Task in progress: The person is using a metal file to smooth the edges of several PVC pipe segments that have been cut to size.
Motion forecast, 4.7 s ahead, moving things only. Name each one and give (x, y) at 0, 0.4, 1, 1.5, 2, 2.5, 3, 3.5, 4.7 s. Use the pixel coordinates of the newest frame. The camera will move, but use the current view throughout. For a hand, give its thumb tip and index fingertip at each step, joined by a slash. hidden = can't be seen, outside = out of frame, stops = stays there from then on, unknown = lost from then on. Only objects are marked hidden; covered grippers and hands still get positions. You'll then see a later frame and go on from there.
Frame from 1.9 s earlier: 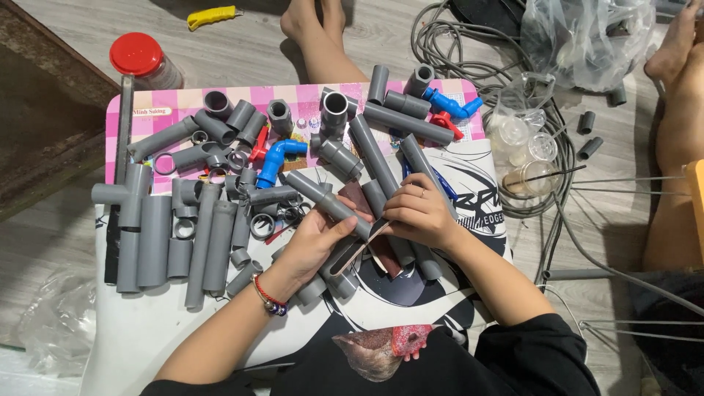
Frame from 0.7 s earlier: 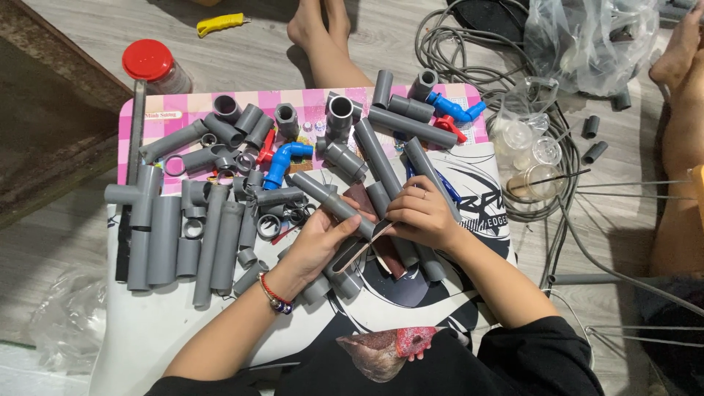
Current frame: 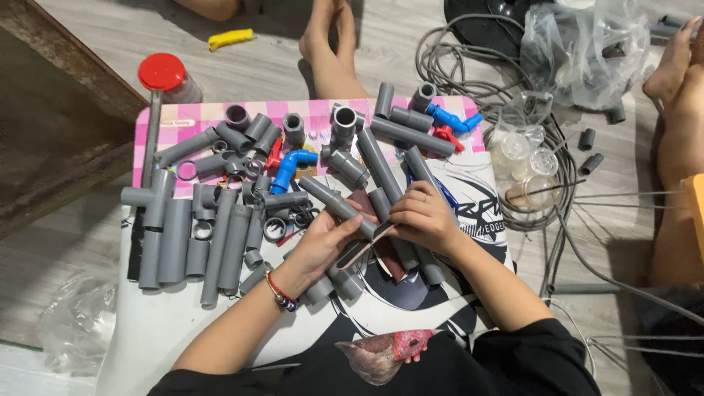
long flat sanding file: (368, 243) (367, 241) (387, 219) (367, 247) (377, 232) (374, 229) (374, 230) (437, 206) hidden
right hand: (381, 229)/(388, 220) (379, 231)/(383, 222) (391, 212)/(394, 200) (372, 233)/(379, 224) (384, 223)/(388, 212) (383, 224)/(386, 211) (382, 223)/(385, 210) (432, 171)/(435, 175) (481, 9)/(476, 18)

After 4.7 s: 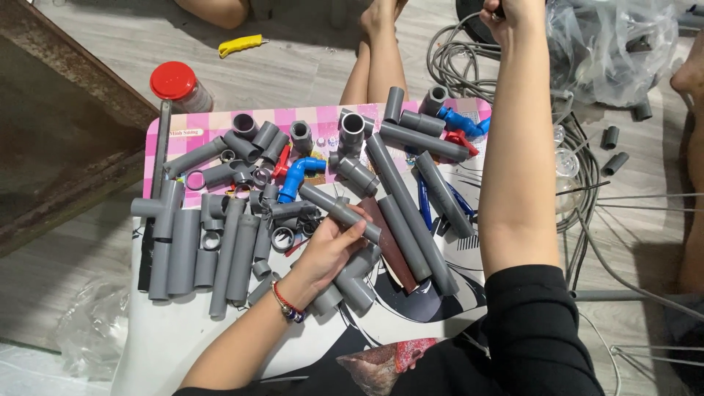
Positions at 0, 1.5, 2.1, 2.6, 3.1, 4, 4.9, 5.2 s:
long flat sanding file: hidden hidden (358, 287) (373, 257) (375, 254) (374, 255) (377, 246) (379, 247)
right hand: (495, 3)/(489, 12) outside (388, 272)/(383, 267) (388, 244)/(392, 240) (392, 241)/(395, 237) (391, 243)/(395, 239) (398, 235)/(399, 227) (401, 234)/(402, 227)

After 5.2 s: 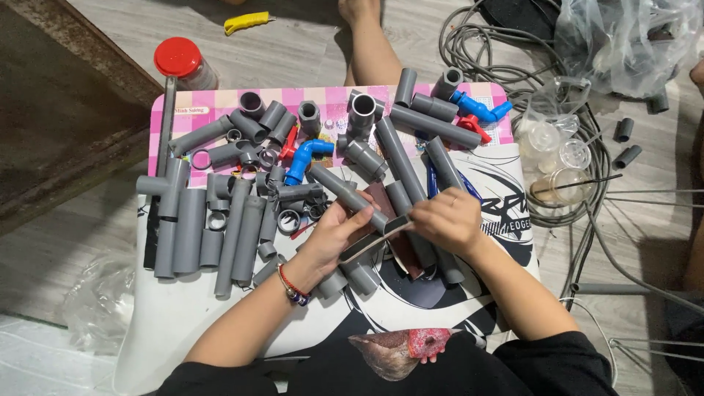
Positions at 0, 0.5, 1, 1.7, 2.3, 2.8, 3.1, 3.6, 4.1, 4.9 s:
long flat sanding file: (385, 233) (392, 228) (394, 229) (420, 197) (401, 221) (393, 250) (420, 216) (392, 234) stops
left hand: (368, 209)/(368, 201) (369, 211)/(368, 200) (367, 210)/(368, 200) (369, 211)/(368, 200) (371, 212)/(371, 201) (371, 209)/(367, 192) (383, 222)/(369, 200) (386, 225)/(371, 203) (379, 218)/(364, 209) (378, 218)/(364, 208)
right hand: (408, 220)/(409, 214) (409, 217)/(410, 208) (408, 218)/(416, 207) (431, 189)/(441, 179) (415, 209)/(425, 198) (404, 238)/(404, 227) (438, 212)/(435, 191) (403, 230)/(406, 217) (398, 226)/(403, 215) (398, 227)/(404, 218)

